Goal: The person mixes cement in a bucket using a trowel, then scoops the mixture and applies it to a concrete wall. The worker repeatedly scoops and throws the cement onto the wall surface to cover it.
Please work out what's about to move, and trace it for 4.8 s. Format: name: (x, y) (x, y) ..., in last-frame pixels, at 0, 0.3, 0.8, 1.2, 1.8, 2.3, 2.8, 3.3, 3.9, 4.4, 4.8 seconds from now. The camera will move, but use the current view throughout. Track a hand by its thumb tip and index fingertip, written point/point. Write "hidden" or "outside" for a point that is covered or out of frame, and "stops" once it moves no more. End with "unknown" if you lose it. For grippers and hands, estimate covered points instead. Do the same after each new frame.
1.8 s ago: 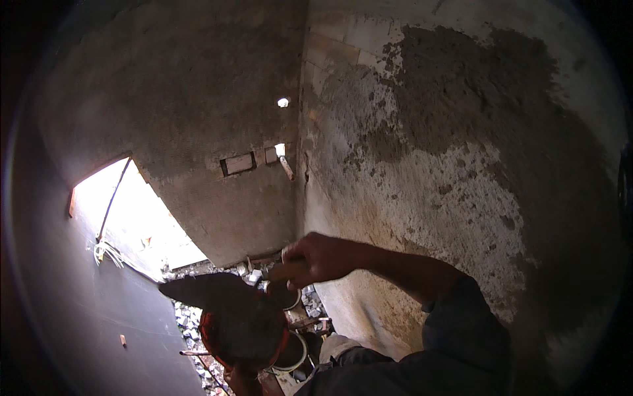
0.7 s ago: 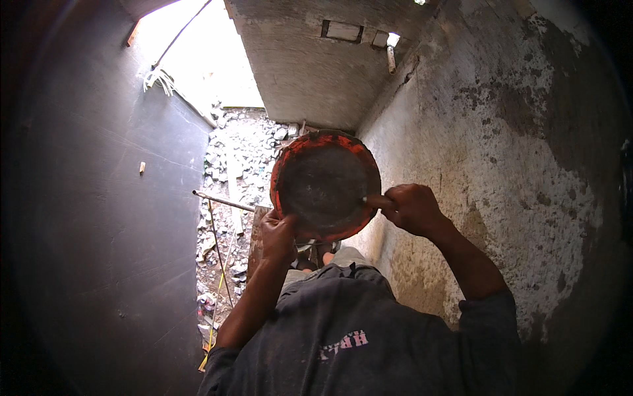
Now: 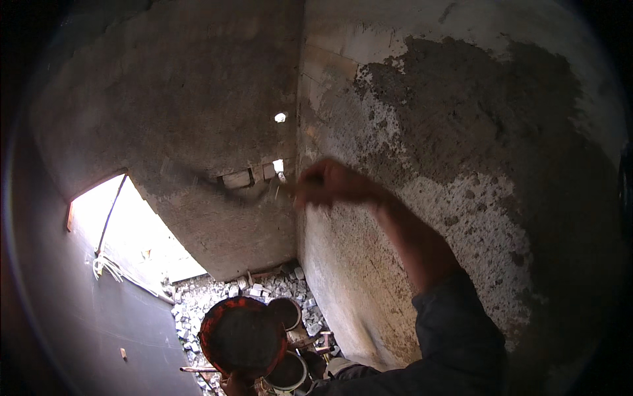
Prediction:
orange cement bucket: (242, 338) (249, 345) (266, 336) (261, 336) (243, 343) (261, 340) (264, 328) (248, 333) (249, 340) (259, 329) (248, 338)
wooden-handled trowel: (237, 196) (435, 85) (285, 319) (288, 337) (330, 118) (304, 287) (288, 329) (246, 295) (355, 129) (277, 324) (263, 318)
left hand: (245, 373)/(243, 372) (246, 378)/(239, 371) (258, 367)/(254, 360) (253, 366)/(250, 358) (240, 377)/(237, 370) (254, 369)/(251, 361) (256, 357)/(253, 351) (241, 359)/(233, 353) (246, 371)/(240, 368) (248, 361)/(241, 357) (241, 371)/(240, 367)
right hand: (310, 199)/(306, 197) (455, 126)/(458, 132) (311, 315)/(325, 311) (323, 334)/(305, 329) (357, 135)/(356, 143) (348, 289)/(355, 282) (320, 320)/(311, 319) (294, 293)/(293, 284) (389, 159)/(396, 164) (300, 323)/(299, 318) (305, 316)/(304, 305)

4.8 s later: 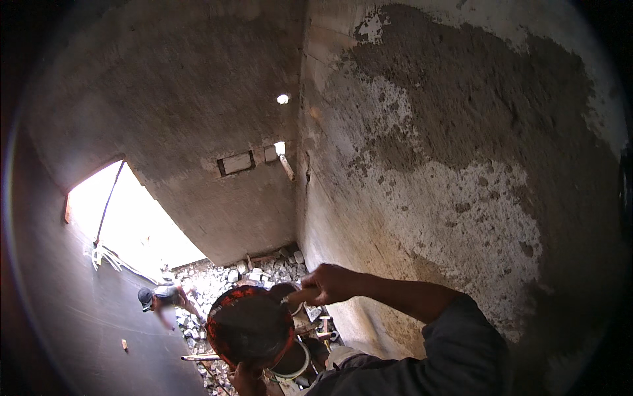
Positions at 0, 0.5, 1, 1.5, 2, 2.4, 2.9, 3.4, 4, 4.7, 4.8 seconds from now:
orange cement bucket: (250, 328) (238, 338) (253, 328) (258, 316) (241, 325) (249, 332) (260, 321) (245, 322) (236, 344) (253, 321) (254, 321)
wooden-handled trowel: (267, 308) (369, 44) (279, 276) (282, 313) (228, 217) (388, 51) (280, 301) (265, 306) (351, 44) (274, 305) (277, 301)
left hand: (244, 362)/(243, 357) (234, 369)/(233, 363) (247, 357)/(240, 348) (253, 350)/(247, 344) (249, 363)/(241, 358) (250, 367)/(247, 364) (251, 355)/(247, 346) (241, 360)/(234, 352) (236, 381)/(229, 376) (247, 359)/(241, 350) (246, 358)/(241, 349)
right hand: (312, 305)/(311, 293) (376, 64)/(375, 71) (314, 271)/(309, 267) (318, 305)/(307, 300) (286, 207)/(285, 205) (408, 79)/(415, 91) (301, 301)/(302, 294) (308, 300)/(305, 289) (362, 59)/(364, 65) (297, 308)/(282, 304) (303, 311)/(282, 310)

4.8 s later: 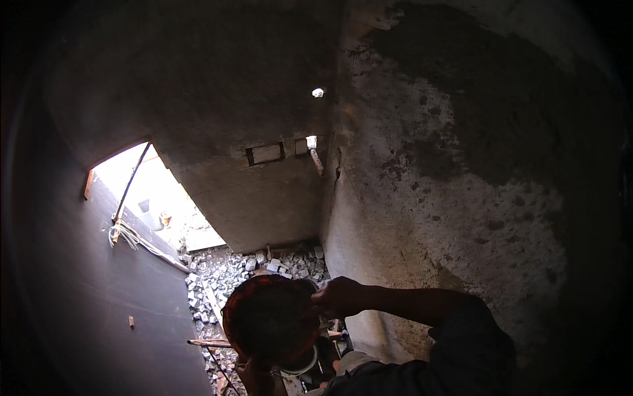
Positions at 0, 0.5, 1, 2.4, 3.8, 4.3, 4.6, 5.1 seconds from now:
orange cement bucket: (270, 320) (247, 329) (235, 339) (238, 333) (243, 330) (250, 337) (264, 323) (260, 331)
wooden-handled trowel: (299, 303) (244, 267) (393, 33) (362, 29) (250, 199) (346, 136) (288, 308) (280, 318)
left hand: (257, 356)/(252, 346) (239, 365)/(230, 355) (235, 378)/(234, 376) (242, 375)/(240, 370) (240, 371)/(236, 362) (247, 370)/(243, 365) (258, 360)/(257, 359) (253, 366)/(253, 363)
right hand: (324, 316)/(302, 313) (302, 249)/(302, 246) (407, 53)/(412, 58) (371, 48)/(367, 51) (316, 185)/(312, 181) (380, 155)/(387, 160) (318, 306)/(305, 306) (334, 318)/(326, 304)

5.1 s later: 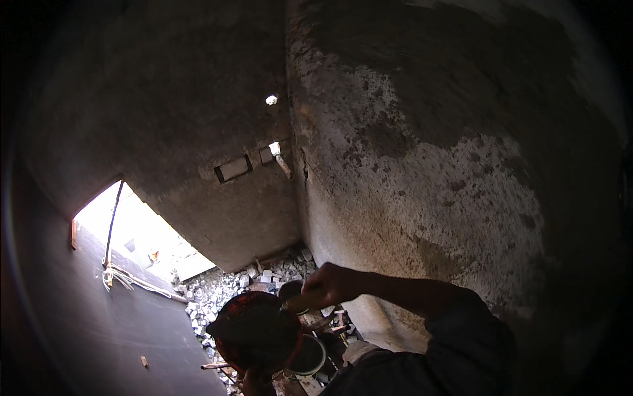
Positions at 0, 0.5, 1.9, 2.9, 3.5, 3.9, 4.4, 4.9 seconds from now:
orange cement bucket: (257, 335) (252, 360) outside outside outside hidden hidden hidden
wooden-handled trowel: (267, 315) (461, 144) (331, 328) outside outside hidden hidden hidden
left hand: (259, 370)/(259, 367) (254, 394)/(254, 391) outside outside outside unknown
right hand: (317, 305)/(307, 293) (479, 191)/(481, 205) (359, 336)/(364, 327) outside outside unknown

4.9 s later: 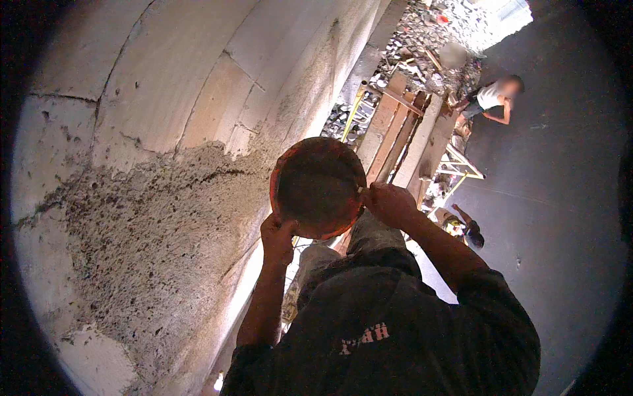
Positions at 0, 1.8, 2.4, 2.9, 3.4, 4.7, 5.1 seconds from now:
orange cement bucket: (318, 188) (294, 174) (310, 152) (284, 188) (280, 201) (270, 214) (275, 201)
wooden-handled trowel: (348, 190) (325, 166) (355, 129) (362, 84) (295, 152) (286, 4) (303, 166)
left hand: (294, 220)/(293, 214) (277, 207)/(275, 201) (294, 188)/(291, 181) (275, 224)/(270, 218) (272, 237)/(265, 228) (265, 250)/(256, 239) (266, 241)/(259, 232)
right hand: (363, 195)/(374, 196) (338, 169)/(353, 166) (383, 148)/(384, 162) (345, 96)/(345, 100) (322, 160)/(329, 160) (268, 53)/(276, 54) (326, 172)/(335, 172)

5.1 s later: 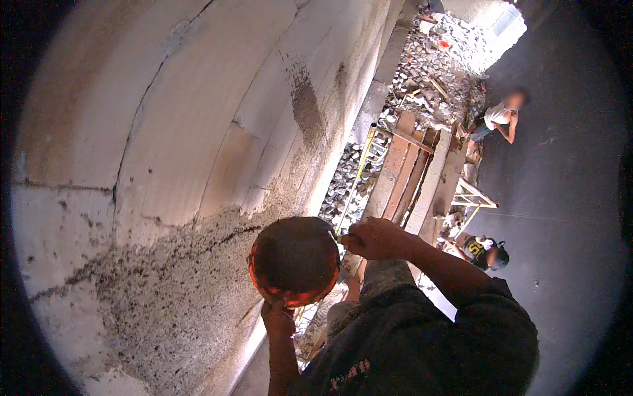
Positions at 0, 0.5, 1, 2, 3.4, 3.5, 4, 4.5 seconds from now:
orange cement bucket: (294, 261) (308, 240) (297, 253) (295, 255) (290, 277) (292, 275) (293, 273) (283, 297)
wooden-handled trowel: (320, 236) (338, 241) (403, 122) (319, 254) (315, 274) (313, 272) (369, 209) (231, 42)
left hand: (286, 300)/(280, 291) (290, 277)/(286, 271) (287, 292)/(283, 283) (277, 290)/(273, 279) (276, 313)/(272, 304) (276, 310)/(271, 301) (277, 309)/(275, 298) (285, 334)/(282, 330)
right hand: (342, 241)/(351, 239) (361, 251)/(374, 262) (374, 145)/(380, 150) (340, 263)/(357, 270) (332, 288)/(342, 276) (327, 291)/(336, 280) (391, 252)/(388, 258) (242, 107)/(258, 101)

